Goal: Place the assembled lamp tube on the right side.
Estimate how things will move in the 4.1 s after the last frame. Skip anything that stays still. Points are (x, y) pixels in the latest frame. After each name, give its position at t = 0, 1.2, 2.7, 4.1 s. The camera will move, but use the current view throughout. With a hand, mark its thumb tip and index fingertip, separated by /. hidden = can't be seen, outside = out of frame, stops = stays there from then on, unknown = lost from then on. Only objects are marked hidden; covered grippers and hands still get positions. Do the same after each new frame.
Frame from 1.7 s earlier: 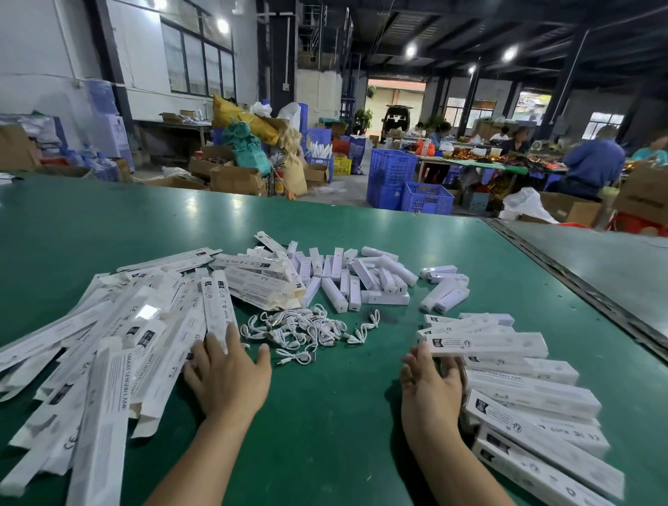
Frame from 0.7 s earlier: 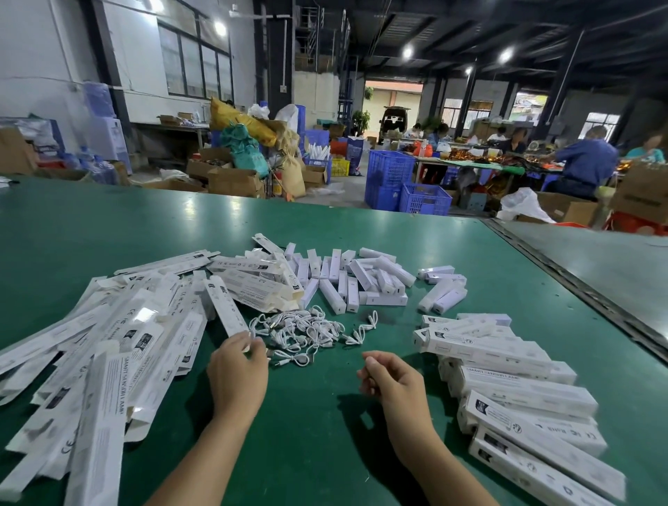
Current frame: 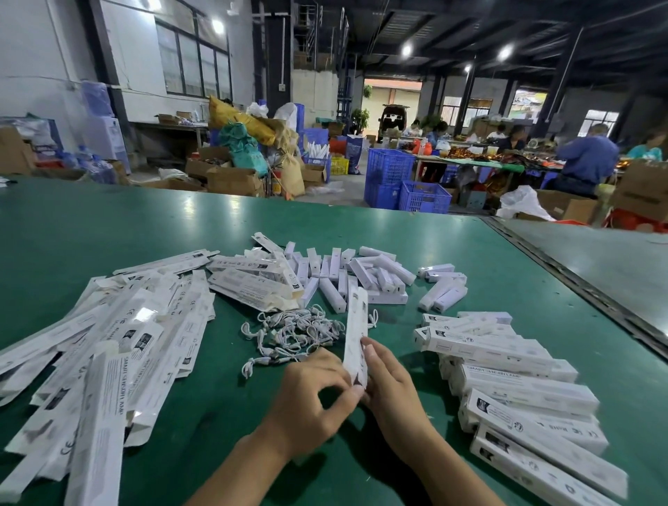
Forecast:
white printed lamp carton: (357, 334) (307, 362) (358, 335) (336, 340)
left hand: (361, 382)/(358, 400) (301, 335)/(311, 326) (362, 379)/(354, 343) (324, 352)/(330, 354)
right hand: (361, 344)/(351, 336) (324, 399)/(316, 388) (359, 354)/(350, 390) (325, 387)/(327, 375)

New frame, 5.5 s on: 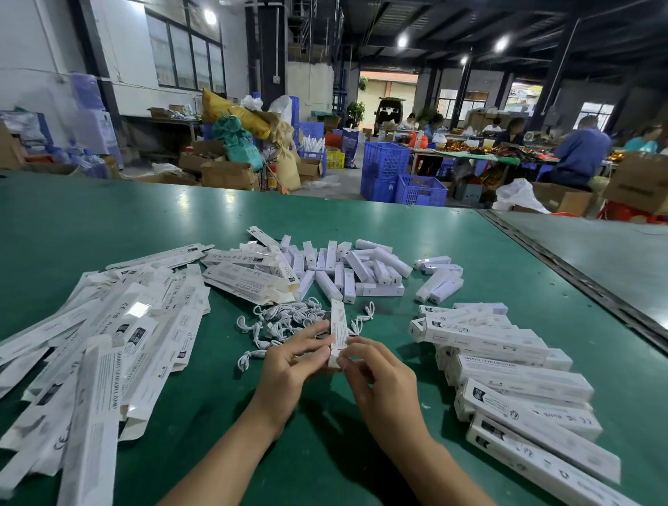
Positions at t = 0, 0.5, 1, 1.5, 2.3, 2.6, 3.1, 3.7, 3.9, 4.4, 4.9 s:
white printed lamp carton: (338, 332) (341, 330) (332, 340) (294, 330) (274, 327) (277, 327) (275, 326) (253, 323) (243, 321) (248, 314) (270, 314)
white lamp tube: (328, 286) (328, 286) (328, 286) (328, 286) (328, 286) (324, 286) (330, 292) (339, 342) (332, 347) (329, 357) (331, 361)
left hand: (329, 351)/(340, 338) (337, 359)/(343, 346) (281, 317)/(290, 319) (315, 337)/(316, 333) (287, 321)/(279, 313) (290, 322)/(280, 312) (290, 322)/(282, 313) (269, 319)/(261, 319) (265, 315)/(256, 316) (262, 314)/(262, 318) (287, 320)/(293, 330)
right hand: (343, 360)/(343, 357) (343, 361)/(352, 352) (363, 366)/(368, 327) (350, 375)/(342, 334) (327, 301)/(326, 298) (324, 302)/(328, 309) (335, 309)/(335, 299) (357, 367)/(353, 359) (350, 370)/(346, 359) (354, 375)/(345, 372) (349, 374)/(348, 362)

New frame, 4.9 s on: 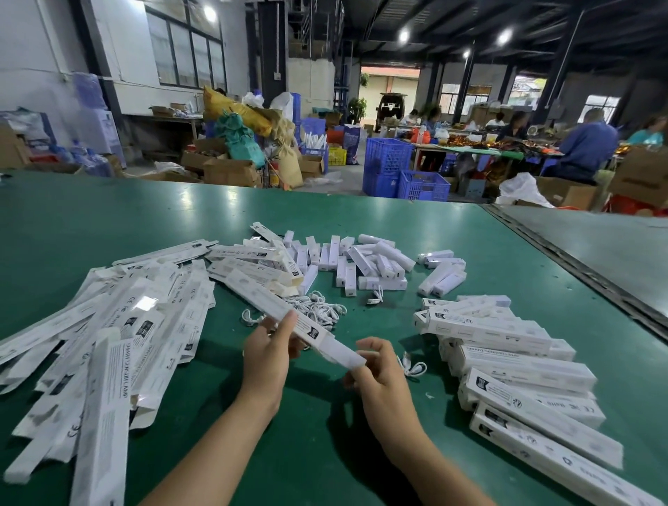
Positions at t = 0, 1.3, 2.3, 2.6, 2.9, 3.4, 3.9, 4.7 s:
white printed lamp carton: (274, 307) (297, 314) (287, 315) (287, 317) (286, 316) (287, 316) (288, 316) (308, 318)
coiled white cable: (412, 366) (412, 366) (375, 365) (378, 368) (375, 370) (374, 372) (377, 358) (362, 358)
left hand: (292, 312)/(298, 322) (322, 322)/(332, 328) (305, 317)/(311, 322) (304, 318)/(311, 322) (304, 317)/(310, 324) (305, 318)/(311, 324) (306, 319)/(312, 323) (332, 329)/(336, 332)
right hand: (353, 365)/(352, 353) (346, 353)/(342, 323) (379, 383)/(371, 333) (372, 371)/(373, 339) (361, 374)/(365, 348) (364, 371)/(362, 361) (370, 364)/(375, 336) (362, 355)/(386, 320)

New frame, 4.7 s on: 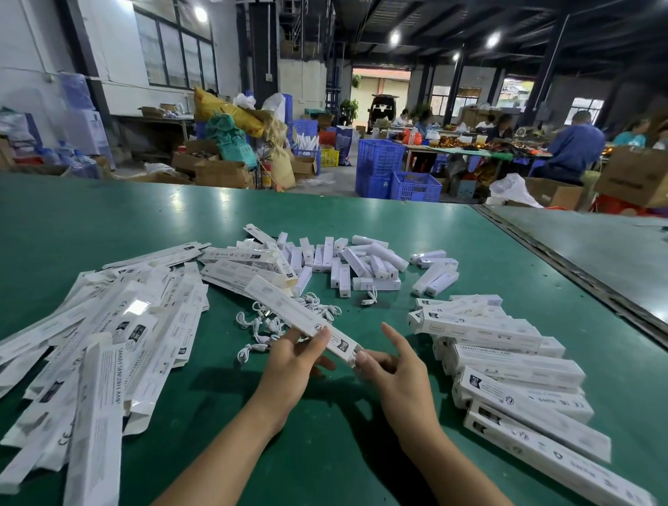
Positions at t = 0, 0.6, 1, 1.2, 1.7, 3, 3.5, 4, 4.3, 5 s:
white printed lamp carton: (303, 319) (300, 318) (302, 319) (303, 320) (307, 321) (334, 328) (326, 328) (326, 326) (327, 327) (334, 330)
left hand: (327, 330)/(332, 333) (324, 329)/(327, 332) (326, 331)/(330, 335) (327, 330)/(330, 335) (322, 330)/(305, 313) (351, 352)/(348, 324) (339, 344)/(339, 322) (341, 345)/(347, 333) (333, 340)/(344, 331) (353, 356)/(351, 341)
right hand: (357, 355)/(380, 321) (343, 369)/(348, 369) (346, 365)/(348, 364) (355, 362)/(355, 360) (343, 371)/(353, 358) (355, 353)/(361, 349) (339, 379)/(348, 355) (350, 365)/(354, 340) (351, 363)/(354, 351) (350, 366)/(354, 364)

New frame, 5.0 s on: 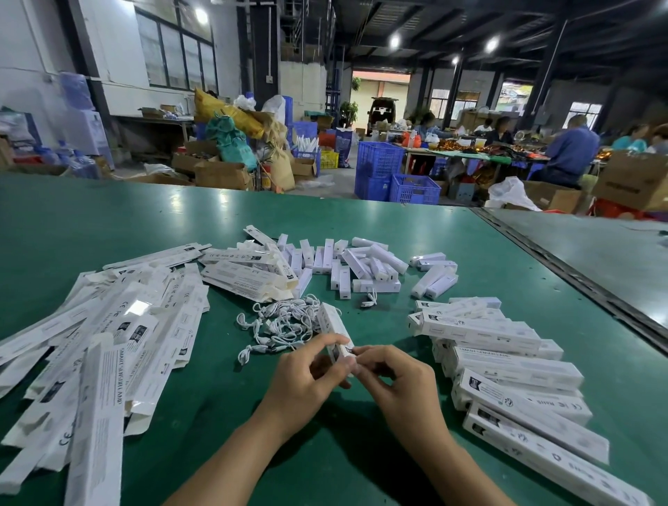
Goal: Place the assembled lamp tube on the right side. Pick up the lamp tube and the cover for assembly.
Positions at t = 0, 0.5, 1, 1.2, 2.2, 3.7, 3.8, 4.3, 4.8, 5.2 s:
white printed lamp carton: (335, 332) (338, 333) (373, 304) (395, 312) (491, 345) (500, 346) (500, 346) stops
white printed lamp carton: (533, 415) (533, 415) (533, 415) (533, 415) (533, 415) (571, 432) (565, 427) (532, 388) (532, 385) (519, 385)
white printed lamp carton: (551, 456) (551, 456) (551, 456) (551, 456) (551, 456) (585, 477) (575, 463) (562, 446) (560, 439) (552, 437)
left hand: (354, 358)/(352, 343) (358, 361)/(354, 343) (352, 351)/(362, 320) (356, 356)/(355, 315) (342, 361)/(334, 325) (403, 339)/(412, 314) (402, 338)/(414, 311) (409, 339)/(424, 310) (414, 335)/(421, 322) (375, 320)/(376, 308)
right hand: (351, 368)/(355, 366) (351, 366)/(358, 362) (352, 353)/(338, 353) (358, 352)/(349, 352) (415, 339)/(407, 336) (441, 354)/(448, 357) (439, 362)/(451, 368) (423, 360)/(433, 366) (426, 358)/(436, 369) (375, 378)/(390, 389)

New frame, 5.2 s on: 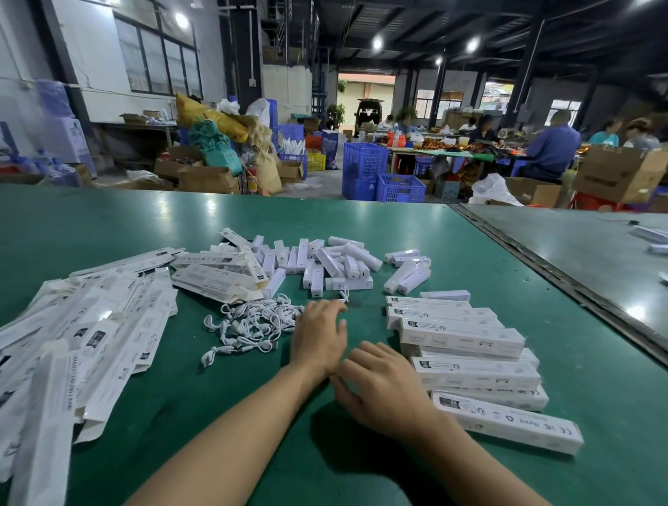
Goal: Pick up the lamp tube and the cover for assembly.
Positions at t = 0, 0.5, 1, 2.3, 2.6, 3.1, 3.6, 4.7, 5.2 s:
white printed lamp carton: (216, 285) (211, 280) (206, 286) (343, 289) (359, 302) (290, 311) (286, 341) (320, 316) (303, 314)
left hand: (342, 316)/(344, 304) (258, 303)/(245, 282) (231, 302)/(233, 290) (301, 333)/(293, 322) (325, 354)/(325, 335) (290, 319)/(277, 304) (268, 316)/(280, 308) (341, 370)/(319, 313) (331, 350)/(308, 304)
right hand: (335, 373)/(349, 383) (305, 373)/(316, 378) (315, 364)/(323, 369) (346, 331)/(327, 324) (361, 319)/(322, 327) (319, 344)/(306, 341) (305, 365)/(305, 352) (328, 343)/(342, 340) (346, 348)/(322, 333)

